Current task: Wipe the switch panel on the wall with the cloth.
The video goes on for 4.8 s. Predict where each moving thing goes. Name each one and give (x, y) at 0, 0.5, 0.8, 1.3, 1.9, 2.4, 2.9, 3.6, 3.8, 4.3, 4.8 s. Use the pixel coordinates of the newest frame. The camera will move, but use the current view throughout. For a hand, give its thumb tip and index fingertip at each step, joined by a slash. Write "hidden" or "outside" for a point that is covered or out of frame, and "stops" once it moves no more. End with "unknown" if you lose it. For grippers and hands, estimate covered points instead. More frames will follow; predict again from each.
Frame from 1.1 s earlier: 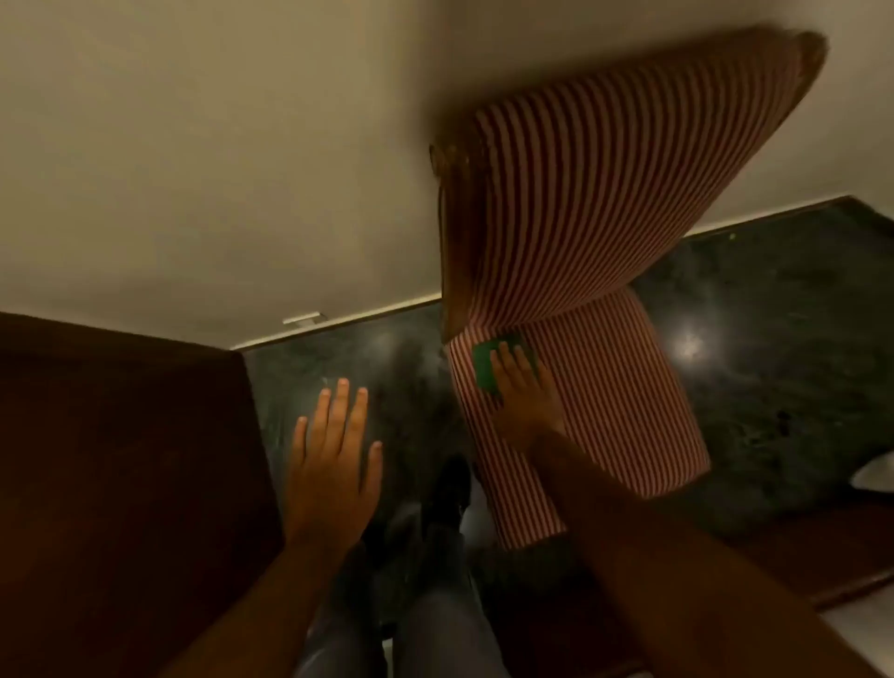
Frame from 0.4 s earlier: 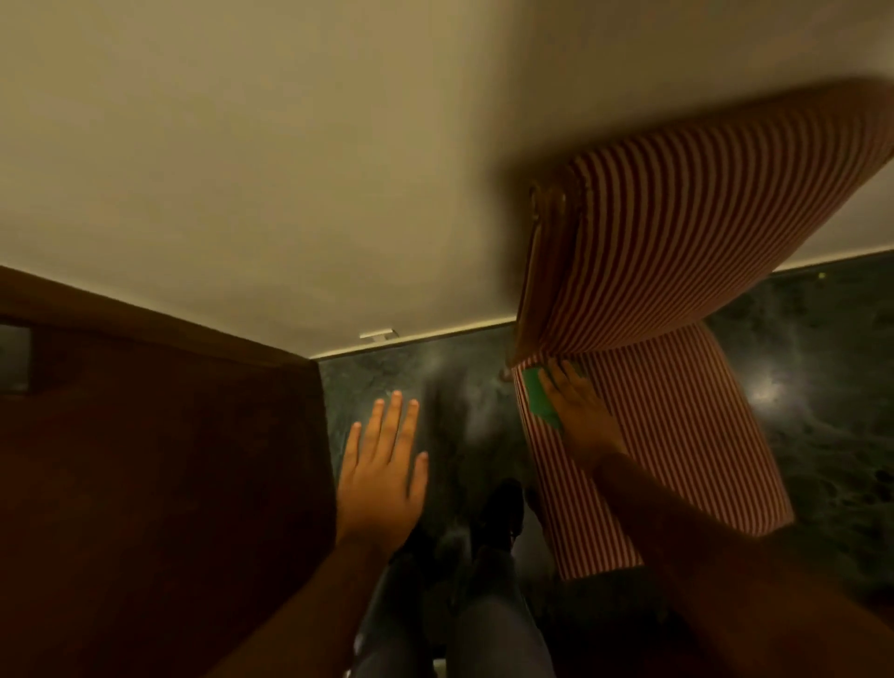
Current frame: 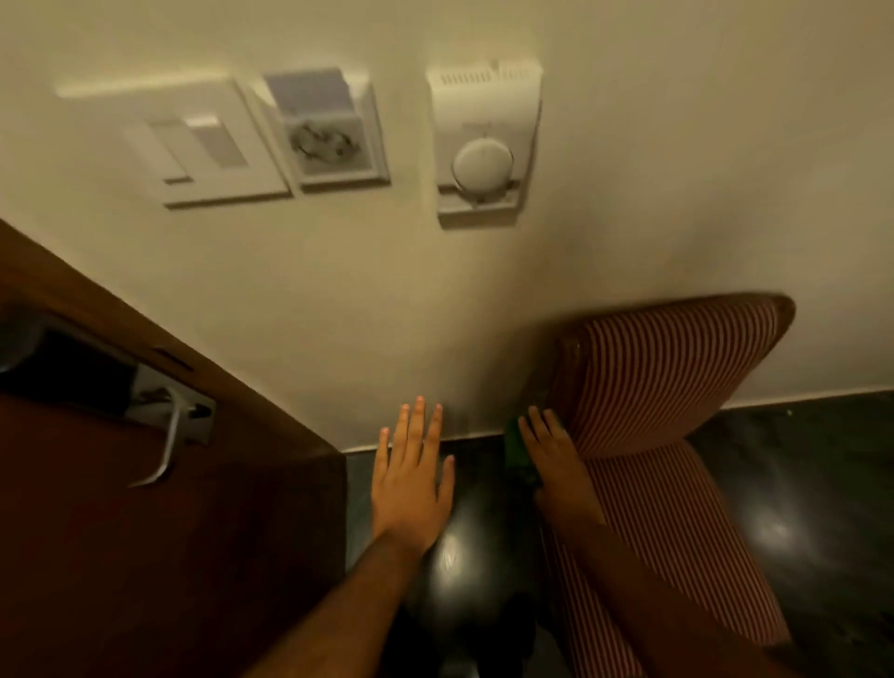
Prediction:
green cleaning cloth: (525, 450) (372, 260) (346, 173) (361, 182) (372, 208) (358, 191) (344, 171) (278, 195) (358, 178) (329, 182) (285, 184)
left hand: (445, 453)/(428, 403) (227, 151)/(133, 25) outside outside outside outside outside outside outside outside outside
right hand: (543, 484)/(525, 416) (373, 299)/(341, 210) (348, 216)/(331, 119) (339, 200)/(362, 138) (370, 241)/(348, 170) (355, 220)/(338, 152) (342, 200)/(326, 121) (296, 224)/(237, 149) (353, 210)/(354, 128) (327, 196)/(320, 136) (299, 208)/(259, 135)

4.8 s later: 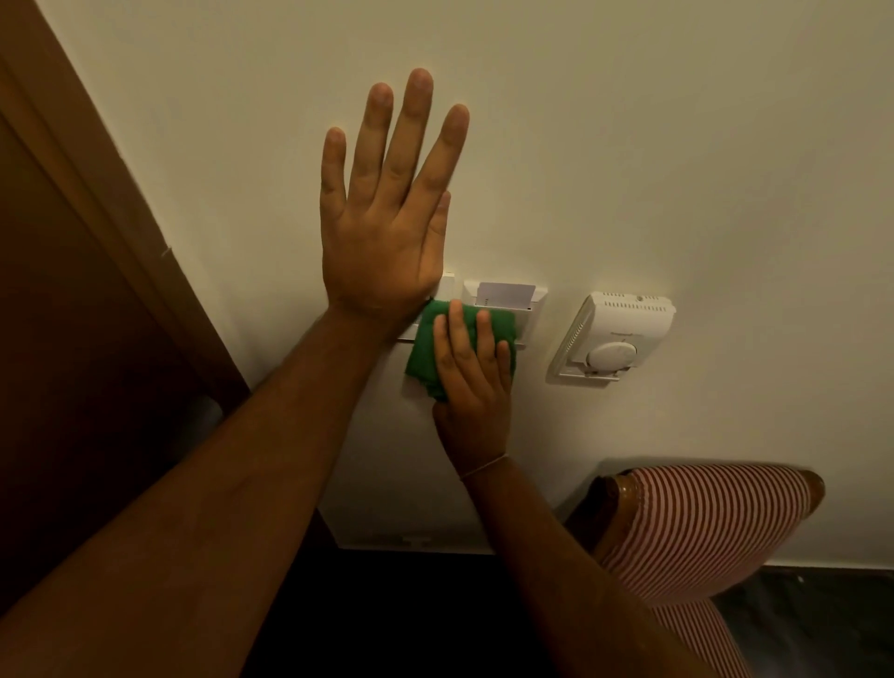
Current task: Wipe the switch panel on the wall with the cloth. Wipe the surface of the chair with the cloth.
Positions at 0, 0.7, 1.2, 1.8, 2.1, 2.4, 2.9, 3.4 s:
green cleaning cloth: (458, 345) (487, 360) (458, 374) (509, 449) (559, 541) (617, 644) stops
left hand: (429, 184)/(427, 109) (425, 180)/(423, 108) (433, 184)/(438, 97) (441, 481)/(420, 425) (494, 553)/(478, 500) (552, 646)/(537, 590) (559, 664)/(550, 617) (545, 672)/(534, 619)
right hand: (459, 362)/(454, 312) (471, 377)/(490, 331) (447, 398)/(443, 340) (499, 493)/(494, 421) (566, 594)/(547, 520) outside/(609, 612) (616, 659)/(605, 610) (605, 666)/(606, 610)

